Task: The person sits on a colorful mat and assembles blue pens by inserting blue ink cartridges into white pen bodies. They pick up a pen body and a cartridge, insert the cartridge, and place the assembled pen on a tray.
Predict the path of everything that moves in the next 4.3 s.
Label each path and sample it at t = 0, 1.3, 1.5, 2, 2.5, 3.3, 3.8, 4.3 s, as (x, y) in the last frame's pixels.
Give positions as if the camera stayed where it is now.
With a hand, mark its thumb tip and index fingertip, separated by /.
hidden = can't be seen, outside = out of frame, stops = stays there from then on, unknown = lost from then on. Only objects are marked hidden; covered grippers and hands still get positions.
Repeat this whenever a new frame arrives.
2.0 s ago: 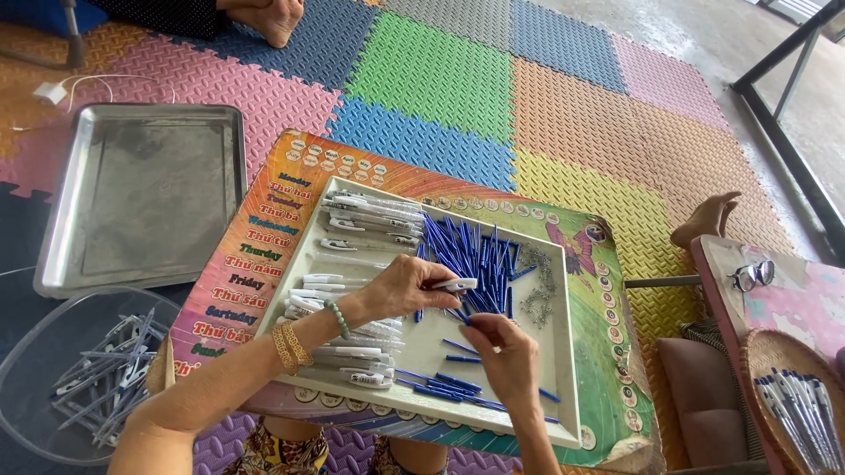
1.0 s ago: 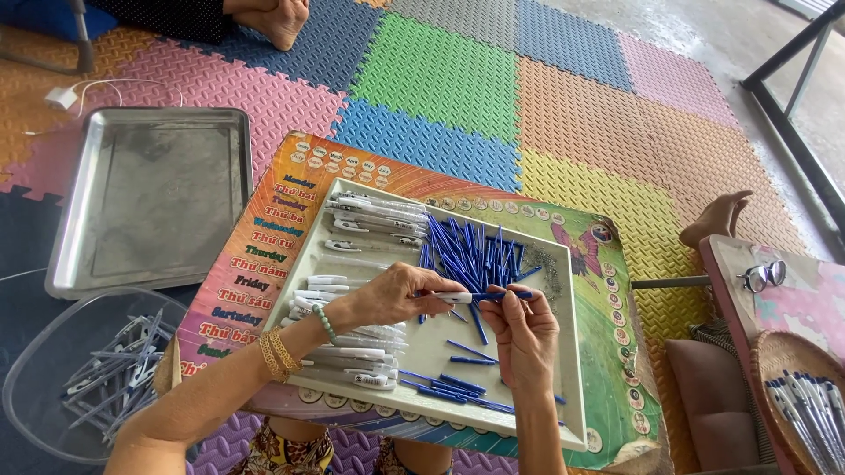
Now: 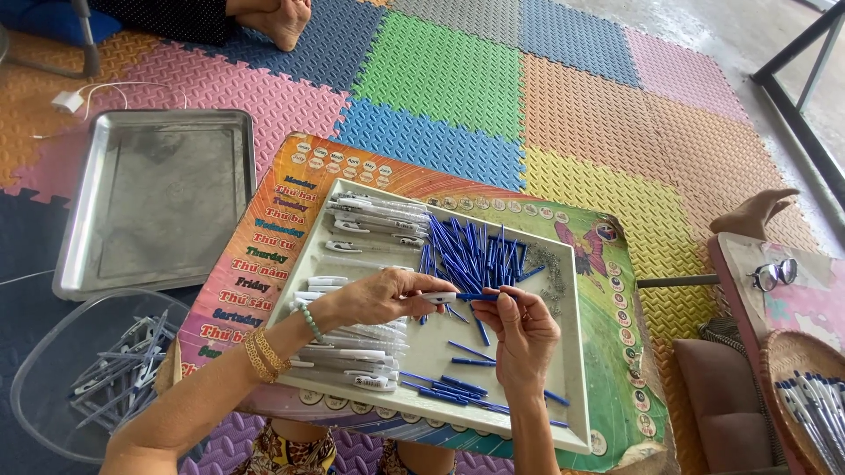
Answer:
white pen body: (434, 298) (444, 296) (393, 267) (115, 353) hidden hidden hidden hidden
short blue pen tube: hidden hidden hidden (472, 323) (432, 345) (439, 337) stops
left hand: (433, 308)/(456, 294) (446, 310)/(460, 299) (390, 282)/(411, 259) (141, 347)/(125, 326) (414, 350)/(428, 321) (454, 328)/(459, 313) (483, 316)/(488, 300) (420, 258)/(424, 253)
right hand: (504, 301)/(500, 290) (466, 313)/(469, 289) (505, 304)/(508, 284) (497, 338)/(486, 313) (450, 360)/(448, 352) (534, 328)/(542, 327) (483, 318)/(485, 317) (458, 313)/(454, 304)

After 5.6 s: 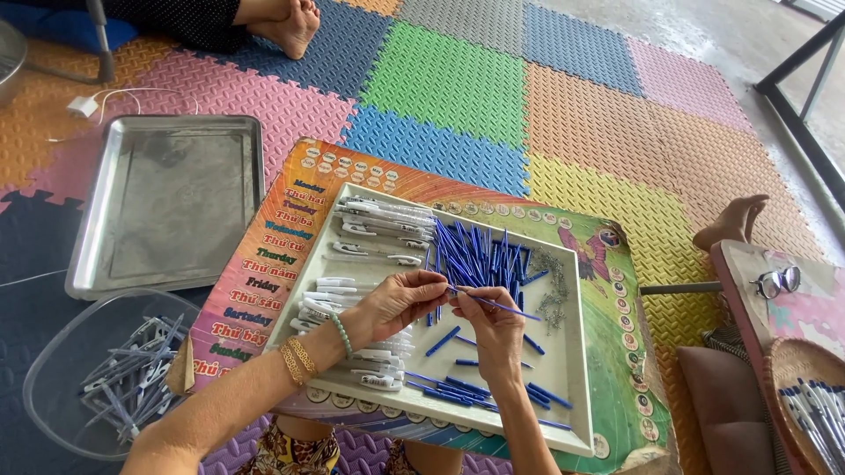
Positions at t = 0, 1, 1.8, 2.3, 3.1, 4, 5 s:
short blue pen tube: (442, 340) (442, 340) (442, 340) (442, 340) (442, 340) (502, 287) (567, 296)
blue ink cartridge: (495, 303) (487, 299) (511, 297) (500, 303) hidden hidden (515, 295)
white pen body: hidden hidden (403, 237) (409, 250) (441, 275) (457, 295) (456, 303)
left hand: (439, 285)/(443, 277) (410, 267)/(414, 255) (409, 244)/(411, 239) (406, 239)/(402, 233) (449, 293)/(454, 270) (462, 309)/(473, 299) (455, 315)/(465, 302)
right hand: (461, 299)/(466, 292) (458, 297)/(462, 289) (470, 289)/(474, 283) (460, 292)/(466, 283) (469, 307)/(474, 279) (492, 294)/(488, 281) (578, 285)/(564, 285)

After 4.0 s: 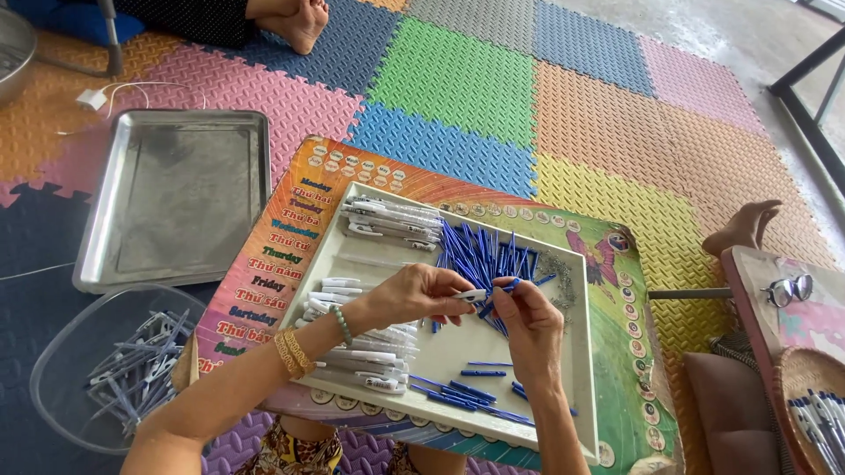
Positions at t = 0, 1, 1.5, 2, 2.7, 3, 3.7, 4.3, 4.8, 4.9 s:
short blue pen tube: (507, 289) (574, 300) (524, 339) (569, 339) (597, 333) (579, 329) (522, 306) (522, 303) (523, 299) (517, 298)
blue ink cartridge: hidden (521, 298) (523, 313) (526, 330) (534, 314) (529, 315) hidden hidden hidden hidden
white pen body: (462, 297) (461, 304) (460, 314) (459, 323) (469, 306) (472, 308) (470, 308) (454, 274) (456, 282) (455, 286)
left hand: (467, 311)/(478, 301) (459, 317)/(469, 304) (418, 323)/(415, 325) (459, 336)/(472, 324) (470, 320)/(484, 308) (472, 319)/(487, 307) (469, 322)/(491, 307) (478, 297)/(475, 289) (468, 298)/(481, 286) (466, 301)/(486, 289)
right hand: (497, 297)/(494, 283) (585, 289)/(571, 289) (515, 349)/(515, 334) (575, 334)/(570, 332) (608, 328)/(606, 325) (586, 321)/(583, 317) (552, 302)/(545, 293) (460, 332)/(504, 286) (543, 315)/(543, 306) (548, 312)/(544, 304)

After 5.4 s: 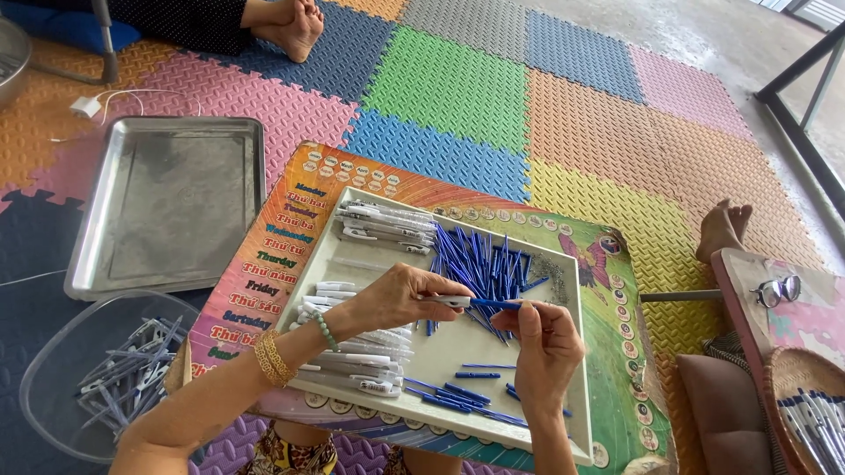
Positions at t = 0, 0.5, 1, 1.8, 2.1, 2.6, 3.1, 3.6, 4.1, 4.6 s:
white pen body: (445, 301) (446, 307) (453, 305) (464, 295) (463, 291) (379, 232) (131, 334) hidden hidden hidden
blue ink cartridge: hidden hidden hidden hidden hidden hidden (470, 310) (472, 339) (457, 321) (451, 309)
left hand: (456, 320)/(471, 296) (449, 326)/(470, 302) (458, 321)/(474, 306) (464, 315)/(483, 298) (464, 308)/(482, 285) (370, 244)/(379, 223) (142, 335)/(132, 327) (362, 297)/(377, 276) (452, 331)/(453, 320) (430, 302)/(436, 295)
right hand: (527, 309)/(522, 308) (508, 308)/(508, 295) (493, 306)/(494, 302) (497, 293)/(489, 285) (492, 301)/(486, 283) (469, 315)/(464, 303) (489, 321)/(480, 311) (466, 329)/(468, 307) (450, 325)/(464, 310) (444, 318)/(454, 304)

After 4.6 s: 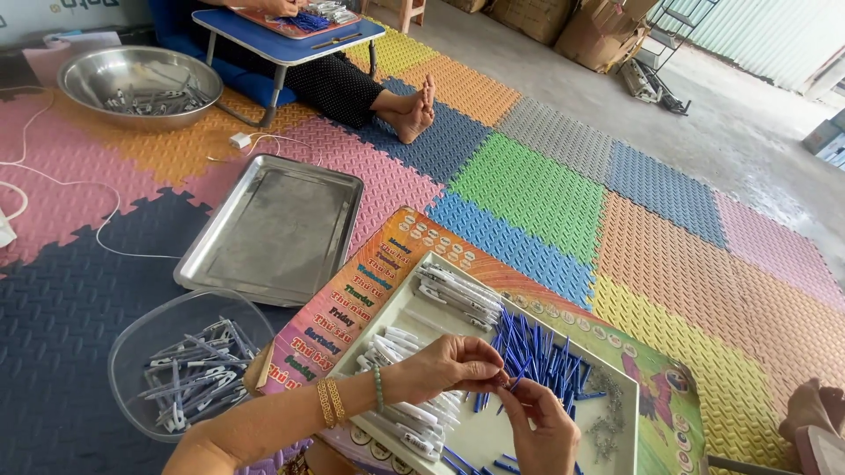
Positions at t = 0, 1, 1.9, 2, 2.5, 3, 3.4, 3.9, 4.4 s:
blue ink cartridge: (511, 387) (530, 384) (559, 391) (550, 391) (574, 405) (584, 401) (594, 399) (587, 388) hidden
white pen body: hidden hidden hidden hidden (460, 344) (494, 359) (504, 365) (516, 372) (528, 379)
left hand: (495, 372)/(501, 368) (491, 381)/(501, 373) (494, 378)/(508, 368) (499, 383)/(511, 372) (448, 343)/(453, 335) (482, 360)/(493, 352) (491, 367)/(502, 354) (499, 374)/(513, 361) (511, 380)/(530, 370)
right hand: (501, 394)/(513, 384) (514, 389)/(516, 387) (544, 385)/(548, 382) (529, 386)/(531, 382) (551, 396)/(553, 393) (558, 389)/(560, 384) (573, 390)/(576, 386) (558, 383)/(563, 379) (576, 394)/(575, 364)

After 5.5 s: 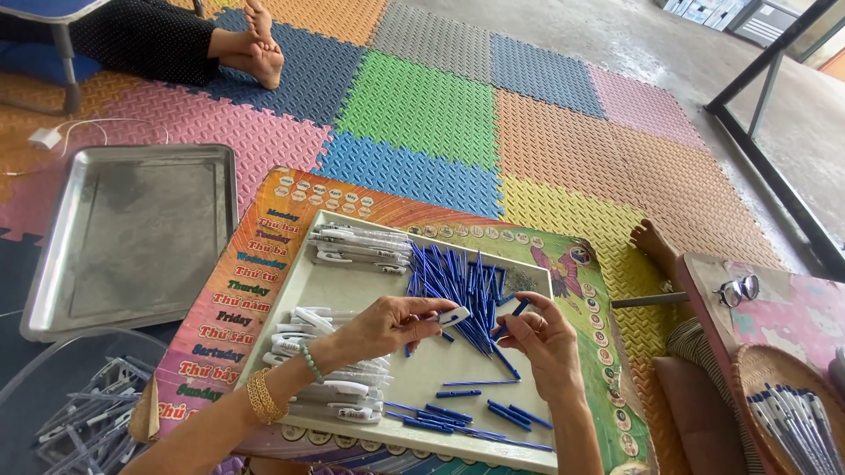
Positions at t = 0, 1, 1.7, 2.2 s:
short blue pen tube: (511, 318) (486, 321) (504, 314) hidden
left hand: (437, 331)/(455, 305) (459, 339)/(463, 333) (456, 345)/(459, 348) (462, 341)/(466, 346)
right hand: (511, 322)/(515, 296) (488, 323)/(488, 310) (507, 318)/(505, 305) (484, 331)/(483, 313)

